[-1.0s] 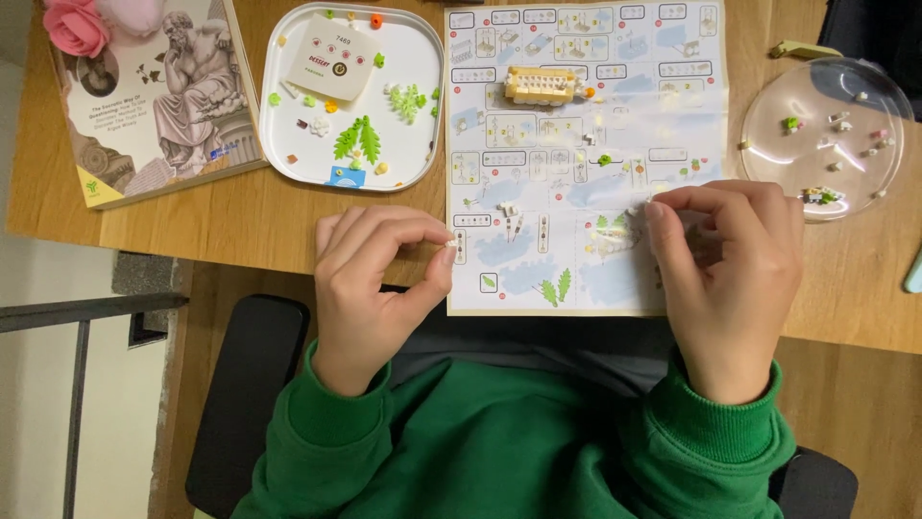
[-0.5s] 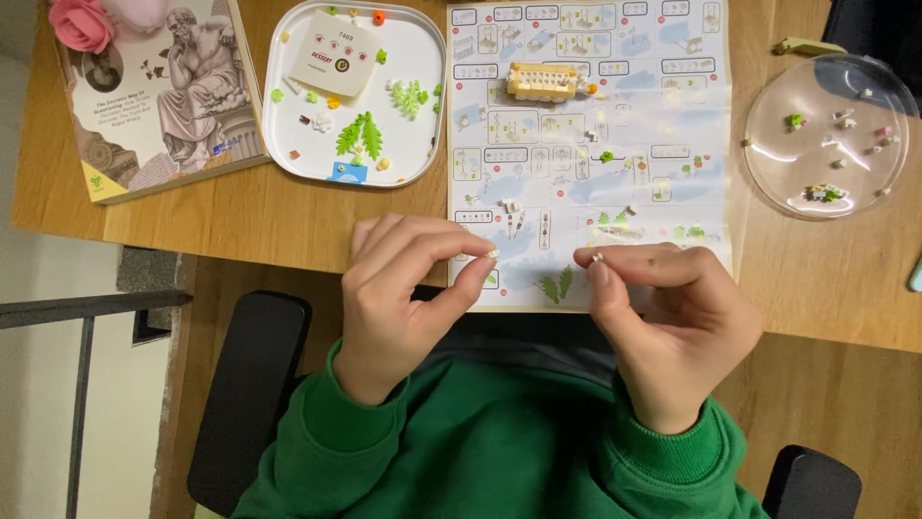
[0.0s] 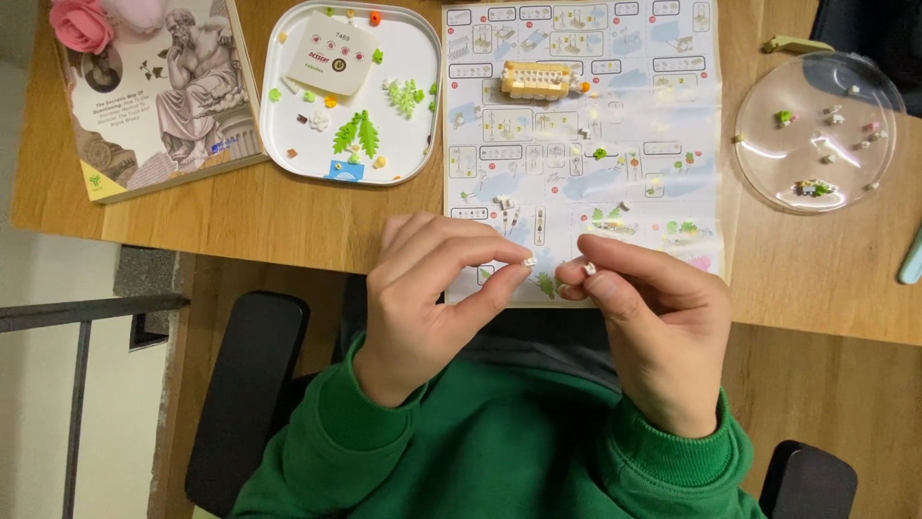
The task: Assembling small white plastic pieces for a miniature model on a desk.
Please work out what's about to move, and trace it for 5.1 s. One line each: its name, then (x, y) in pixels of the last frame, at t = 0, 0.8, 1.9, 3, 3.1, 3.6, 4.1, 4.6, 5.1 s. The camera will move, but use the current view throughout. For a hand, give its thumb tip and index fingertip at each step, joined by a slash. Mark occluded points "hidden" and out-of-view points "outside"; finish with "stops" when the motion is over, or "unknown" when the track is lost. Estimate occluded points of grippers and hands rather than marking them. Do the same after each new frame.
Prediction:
small white plastic piece: (529, 261) (541, 276) (545, 286) (557, 292) (560, 290) (553, 294) (544, 300) (544, 298) (503, 265)
small white plastic connector: (589, 268) (562, 277) (557, 285) (571, 284) (573, 283) (563, 287) (552, 292) (550, 294) hidden
left hand: (524, 258)/(520, 257) (534, 275)/(531, 270) (536, 287)/(533, 278) (547, 292)/(547, 279) (553, 291)/(549, 277) (547, 295)/(545, 278) (537, 297)/(537, 281) (538, 299)/(541, 273) (495, 263)/(501, 254)
right hand: (596, 280)/(591, 245) (557, 285)/(568, 272) (551, 294)/(572, 284) (578, 286)/(587, 285) (579, 284)/(591, 281) (570, 290)/(582, 287) (561, 294)/(573, 291) (563, 295)/(569, 293) (633, 211)/(650, 193)

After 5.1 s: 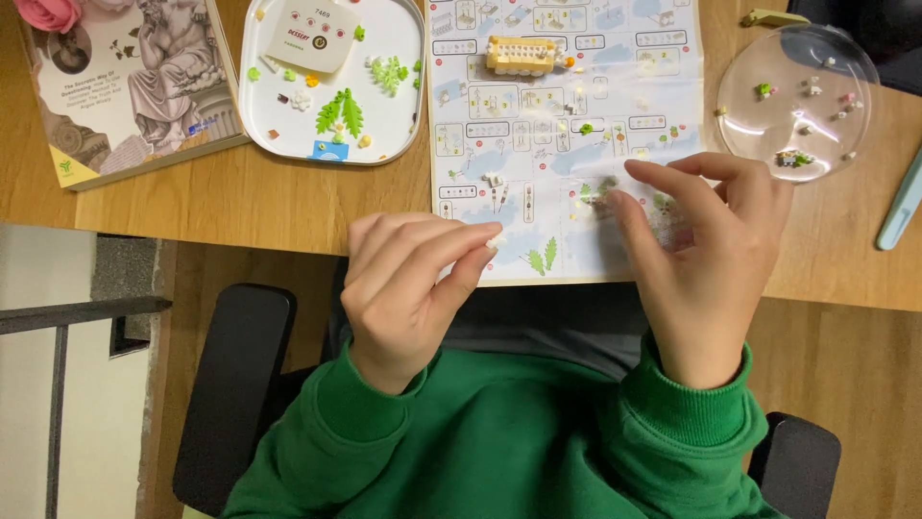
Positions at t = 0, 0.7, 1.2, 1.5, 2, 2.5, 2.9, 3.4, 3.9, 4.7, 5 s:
small white plastic piece: (493, 241) (496, 220) (496, 228) (493, 233) (499, 233) (499, 231) (503, 233) (509, 241) (510, 244) (513, 255) (513, 258)
small white plastic block: (609, 180) (615, 185) (614, 191) (613, 194) (627, 194) (633, 158) (638, 129) (645, 93) stops
tiny grey-white plastic piece: (568, 108) (568, 108) (568, 108) (568, 108) (568, 108) (583, 95) (560, 155) (530, 239) (514, 241) (515, 257) (515, 258)
left hand: (485, 240)/(491, 230) (491, 219)/(496, 214) (493, 228)/(494, 222) (489, 232)/(493, 226) (495, 232)/(496, 226) (495, 232)/(497, 223) (498, 232)/(499, 225) (499, 235)/(506, 234) (503, 234)/(506, 235) (507, 249)/(508, 242) (508, 251)/(507, 244)
right hand: (619, 186)/(636, 167) (627, 187)/(628, 194) (634, 205)/(623, 208) (630, 197)/(627, 199) (636, 193)/(658, 160) (590, 94)/(596, 76) (645, 110)/(633, 111) (536, 245)/(541, 229) (521, 246)/(531, 238) (525, 254)/(529, 251) (524, 255)/(529, 249)

